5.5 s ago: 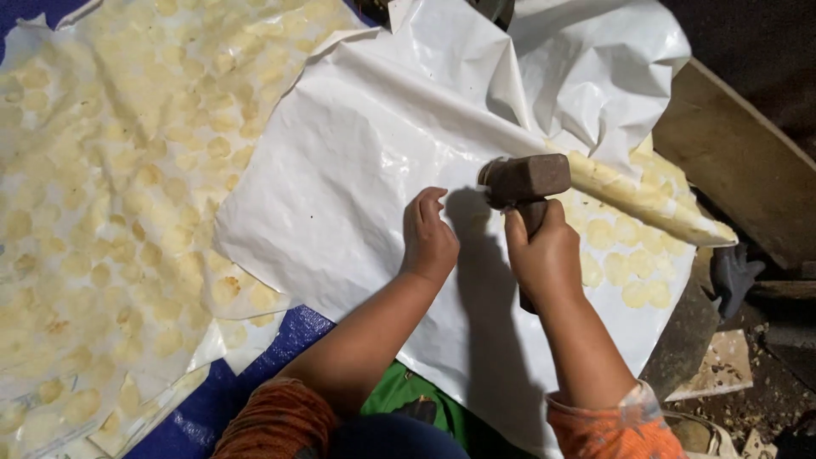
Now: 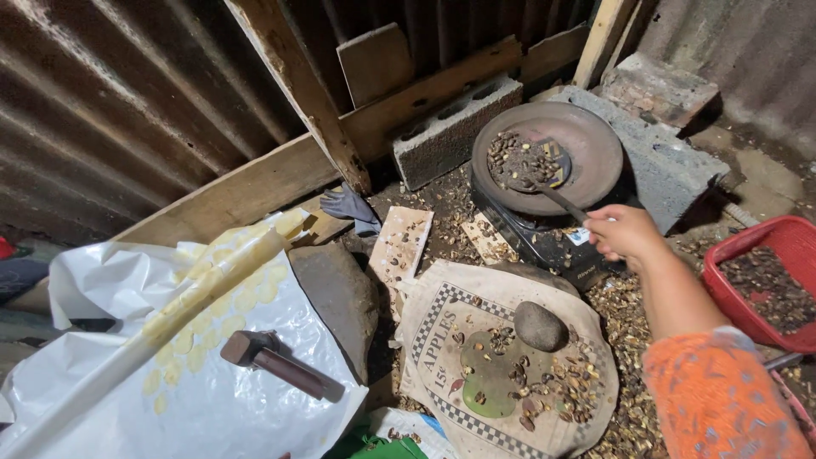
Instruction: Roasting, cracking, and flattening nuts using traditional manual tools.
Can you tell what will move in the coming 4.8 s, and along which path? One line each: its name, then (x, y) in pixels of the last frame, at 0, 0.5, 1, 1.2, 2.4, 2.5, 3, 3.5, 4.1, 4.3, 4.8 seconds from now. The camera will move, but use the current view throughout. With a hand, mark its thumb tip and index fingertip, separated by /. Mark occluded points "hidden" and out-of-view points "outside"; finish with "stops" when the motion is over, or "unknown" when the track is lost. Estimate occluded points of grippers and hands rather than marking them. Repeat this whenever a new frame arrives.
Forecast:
spatula with wooden handle: (561, 201) (566, 207) (574, 207) (582, 199) (579, 197) (580, 200) (574, 196) (578, 195) hidden hidden hidden
batch of brown roasting nuts: (525, 162) (526, 165) (543, 163) (553, 154) (533, 161) (531, 163) (528, 156) (539, 153) (538, 182) stops
right hand: (592, 222)/(593, 214) (589, 230)/(586, 227) (610, 244)/(606, 238) (611, 231)/(611, 224) (611, 226)/(609, 220) (610, 228)/(608, 222) (603, 219)/(599, 214) (610, 223)/(607, 218) (555, 176)/(575, 173) (549, 172)/(580, 170) (569, 180)/(562, 185)

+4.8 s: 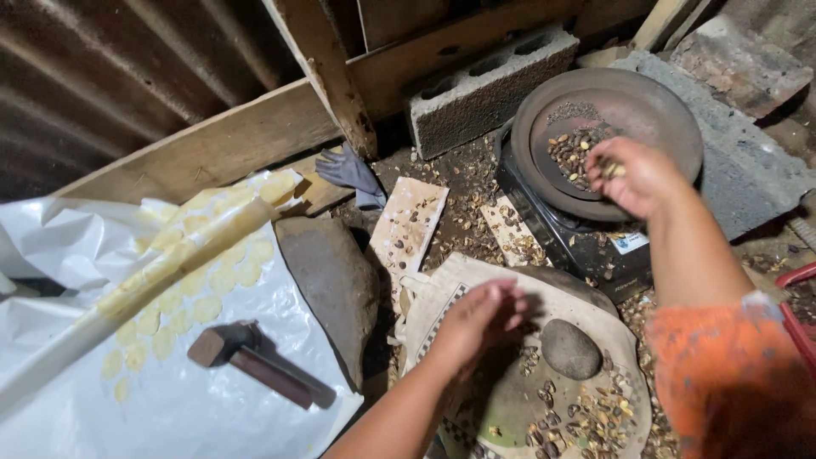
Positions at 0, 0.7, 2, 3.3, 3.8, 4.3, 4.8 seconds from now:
round grey stone: (570, 349) (608, 334) (539, 341) (539, 337) (513, 330) (484, 333) (516, 305)
handful of nuts: (609, 168) (463, 353) stops
left hand: (498, 287)/(515, 283) (508, 341)/(507, 325) (503, 341)/(494, 321) (506, 337)/(492, 322) (489, 330)/(482, 314) (475, 340)/(469, 324) (512, 377)/(508, 359)
right hand: (603, 146)/(593, 150) (598, 326)/(610, 300) (537, 343)/(538, 317) (541, 336)/(543, 310) (516, 333)/(515, 307) (488, 338)/(482, 313) (523, 334)/(508, 305)

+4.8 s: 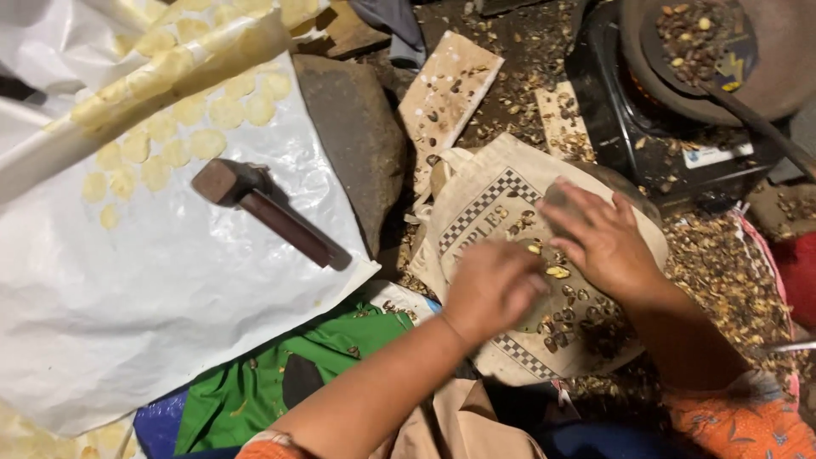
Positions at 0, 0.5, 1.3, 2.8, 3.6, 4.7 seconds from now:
metal hammer with dark brown handle: (256, 204) (256, 204) (256, 204) (256, 204) (256, 204) outside
round grey stone: (561, 207) (562, 188) stops
handful of nuts: (542, 259) (542, 259) (542, 259) (516, 230) (487, 193) (225, 82)
left hand: (545, 280)/(543, 261) (515, 410)/(542, 406) (548, 275)/(553, 275) (499, 227)/(505, 219) (505, 157)/(529, 148) (262, 86)/(255, 81)
right hand: (551, 239)/(541, 207) (597, 287)/(594, 270) (576, 278)/(569, 274) (514, 249)/(519, 248) (701, 198)/(692, 177) (208, 0)/outside

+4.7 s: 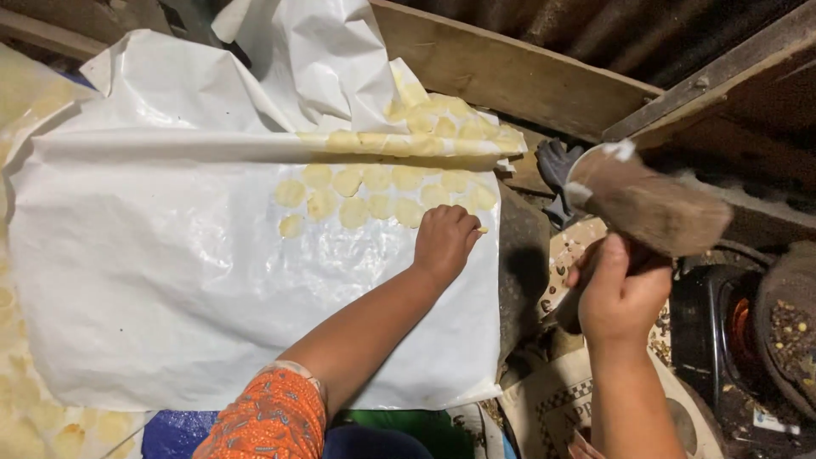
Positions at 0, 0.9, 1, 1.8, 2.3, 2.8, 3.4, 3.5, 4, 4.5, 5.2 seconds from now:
metal hammer with dark brown handle: (627, 236) (553, 218) (598, 214) (522, 231) (605, 206) (506, 228) (470, 233) (488, 216) (487, 208) (460, 229) (459, 218)
left hand: (479, 235)/(475, 228) (471, 227)/(471, 223) (470, 223)/(468, 218) (431, 245)/(438, 235) (443, 238)/(442, 205) (419, 260)/(427, 249) (403, 259)/(410, 242) (404, 257)/(413, 237) (403, 258)/(413, 242) (404, 255)/(408, 255) (401, 257)/(406, 253)
right hand: (613, 239)/(608, 234) (551, 222)/(553, 231) (586, 214)/(588, 217) (502, 233)/(523, 243) (597, 207)/(617, 181) (488, 233)/(509, 251) (464, 234)/(485, 244) (478, 218)/(502, 227) (474, 214)/(503, 225) (457, 236)/(482, 241) (459, 226)/(483, 233)

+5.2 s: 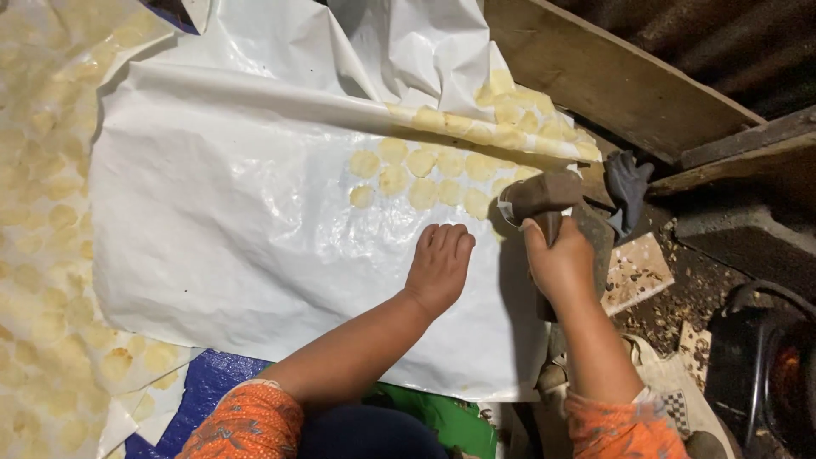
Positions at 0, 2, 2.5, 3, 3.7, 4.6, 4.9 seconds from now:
metal hammer with dark brown handle: (546, 219) outside stops
right hand: (530, 227)/(549, 237) outside/(800, 440) outside outside outside outside outside

